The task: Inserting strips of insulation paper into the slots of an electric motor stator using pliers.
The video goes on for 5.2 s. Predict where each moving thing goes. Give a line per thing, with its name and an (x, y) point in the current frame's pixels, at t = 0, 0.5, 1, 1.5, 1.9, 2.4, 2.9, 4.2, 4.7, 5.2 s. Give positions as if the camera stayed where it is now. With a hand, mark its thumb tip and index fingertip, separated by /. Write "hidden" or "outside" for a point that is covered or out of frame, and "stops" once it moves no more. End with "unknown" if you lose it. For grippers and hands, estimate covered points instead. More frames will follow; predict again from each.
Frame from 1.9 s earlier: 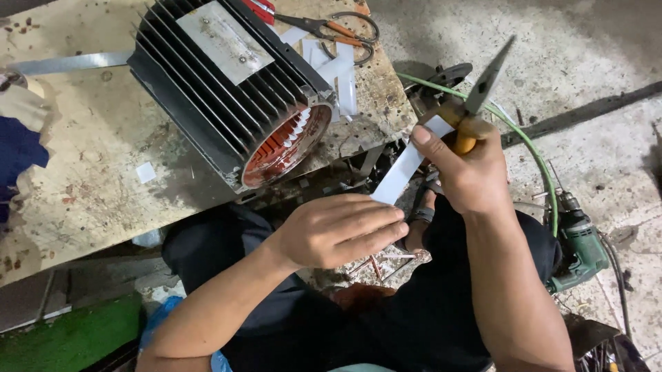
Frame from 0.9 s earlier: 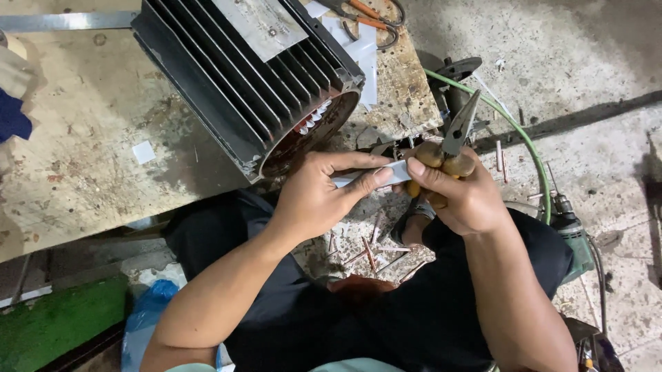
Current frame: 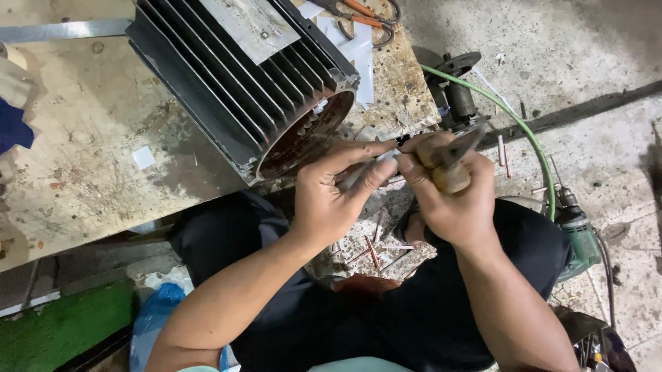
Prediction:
yellow-handled needle-nose pliers: (449, 160) (432, 179) (419, 181) (416, 185) (412, 180) (415, 189) (410, 194) (430, 196) (425, 197) (447, 187)
white insulation paper strip: (370, 168) (358, 170) (369, 166) (372, 170) (369, 171) (372, 178) (362, 178) (377, 192) (384, 200) (395, 181)
left hand: (389, 166)/(394, 153) (383, 154)/(389, 151) (381, 164)/(383, 153) (386, 166)/(385, 152) (383, 170)/(384, 157) (381, 180)/(381, 165) (363, 176)/(364, 159) (381, 194)/(382, 185) (391, 183)/(391, 174) (403, 180)/(401, 167)
right hand: (396, 155)/(410, 167) (387, 166)/(405, 176) (413, 203)/(396, 172) (399, 195)/(399, 172) (387, 189)/(395, 168) (381, 207)/(380, 192) (375, 214)/(379, 202) (390, 194)/(398, 202) (405, 175)/(402, 185) (407, 177)/(415, 174)

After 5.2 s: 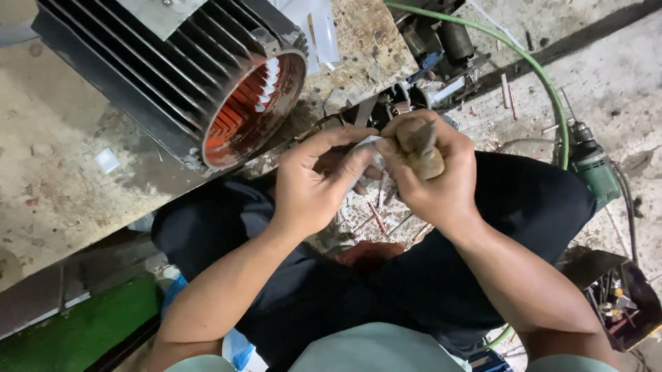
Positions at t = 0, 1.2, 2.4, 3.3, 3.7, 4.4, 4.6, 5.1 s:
yellow-handled needle-nose pliers: (421, 150) (403, 168) (381, 162) (336, 34) (341, 39) stops
white insulation paper strip: (366, 150) (338, 174) (340, 155) (342, 139) (330, 162) (351, 162) (348, 166) (345, 152)
left hand: (372, 149)/(370, 134) (374, 167)/(373, 151) (339, 147)/(340, 140) (334, 135)/(348, 114) (327, 127)/(351, 107) (352, 136)/(342, 114) (359, 133)/(348, 116) (338, 135)/(330, 111)
right hand: (380, 143)/(388, 139) (383, 162)/(380, 155) (363, 174)/(366, 149) (346, 74)/(349, 33) (333, 157)/(328, 155) (344, 112)/(350, 98) (359, 108)/(345, 101) (356, 128)/(338, 93)

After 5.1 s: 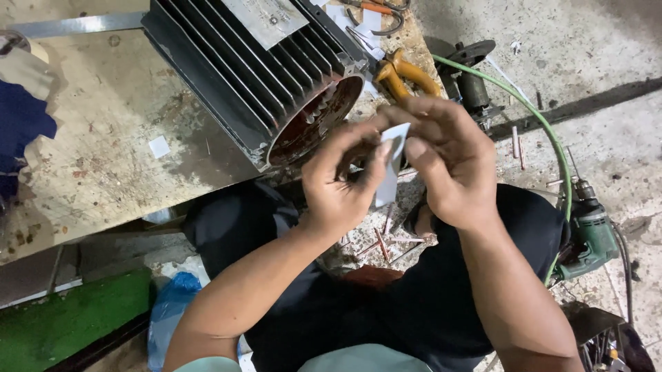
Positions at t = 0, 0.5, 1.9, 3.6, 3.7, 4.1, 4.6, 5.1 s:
white insulation paper strip: (391, 165) (426, 135) (390, 174) hidden hidden hidden hidden hidden
left hand: (386, 150)/(386, 128) (399, 168)/(398, 146) (387, 157)/(385, 133) unknown
right hand: (405, 145)/(394, 114) (452, 116)/(456, 106) (407, 129)/(398, 117) (311, 135)/(312, 128) (311, 134)/(311, 123) (314, 137)/(310, 122) (311, 142)/(312, 141) (308, 137)/(306, 125)

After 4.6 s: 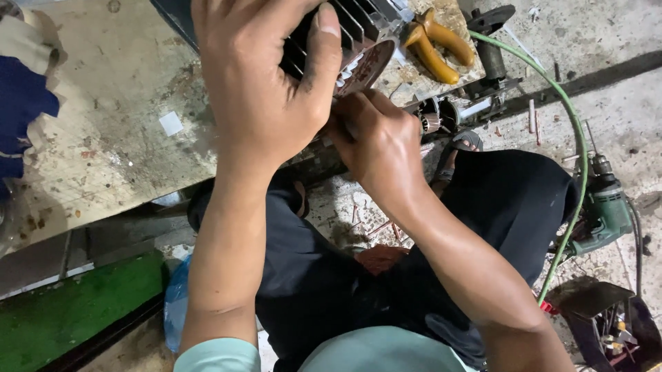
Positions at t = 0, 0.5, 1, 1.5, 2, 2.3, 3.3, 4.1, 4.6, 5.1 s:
white insulation paper strip: hidden hidden (340, 117) (335, 106) (331, 102) hidden hidden hidden hidden hidden
finned electric motor stator: (288, 27) (293, 23) (300, 18) (299, 20) (305, 24) (313, 23) (289, 24) (283, 28) (287, 32) (283, 26)
right hand: (336, 115)/(338, 114) (332, 109)/(330, 96) (329, 129)/(336, 98) (339, 134)/(353, 117) (336, 114)/(363, 108) (331, 100)/(344, 100) (334, 98)/(361, 88) (335, 93)/(353, 83) (335, 96)/(352, 89) (377, 103)/(396, 56)

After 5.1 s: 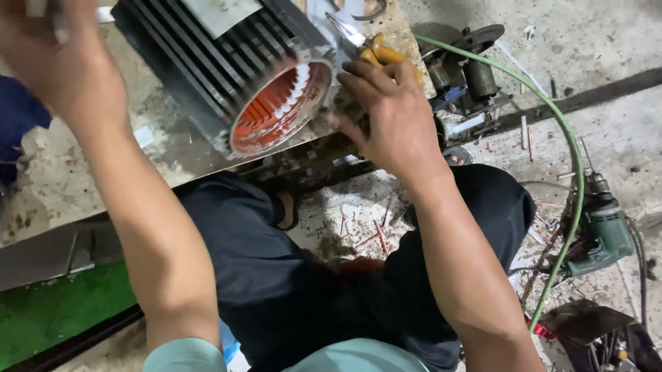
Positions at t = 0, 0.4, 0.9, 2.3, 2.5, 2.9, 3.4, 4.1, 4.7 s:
white insulation paper strip: hidden hidden (347, 93) (388, 151) (385, 158) (358, 152) (360, 151) (361, 145) (331, 141)
right hand: (324, 120)/(340, 78) (334, 134)/(340, 67) (367, 123)/(351, 94) (399, 153)/(404, 138) (400, 161)/(410, 146) (403, 146)/(399, 140) (380, 157)/(380, 144) (378, 140)/(383, 134) (362, 144)/(373, 135)

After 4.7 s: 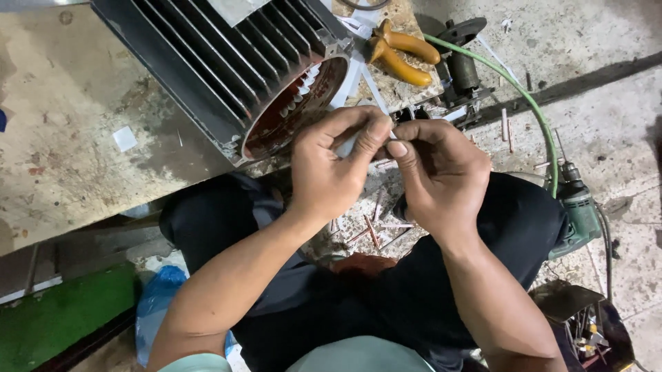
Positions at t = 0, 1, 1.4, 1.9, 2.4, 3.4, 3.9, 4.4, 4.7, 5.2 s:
yellow-handled needle-nose pliers: (389, 45) (383, 43) (439, 116) (413, 151) (414, 153) (449, 109) (453, 121) (445, 127) (459, 120) (434, 136)
white insulation paper strip: (354, 143) (357, 126) (352, 124) (354, 134) (361, 137) (383, 131) (371, 149) (360, 147) (370, 140) (353, 148)
left hand: (384, 131)/(389, 118) (373, 125)/(377, 100) (364, 123)/(365, 106) (371, 129)/(370, 115) (373, 131)/(373, 116) (384, 137)/(389, 123) (389, 152)/(395, 134) (388, 144)/(387, 124) (393, 137)/(394, 116) (387, 130)/(390, 115)
right hand: (390, 146)/(398, 135) (413, 56)/(382, 9) (417, 142)/(412, 97) (405, 173)/(393, 136) (393, 166)/(399, 125) (417, 130)/(416, 93) (413, 136)/(410, 145) (401, 122)/(406, 129) (408, 122)/(418, 141) (393, 132)/(404, 140)

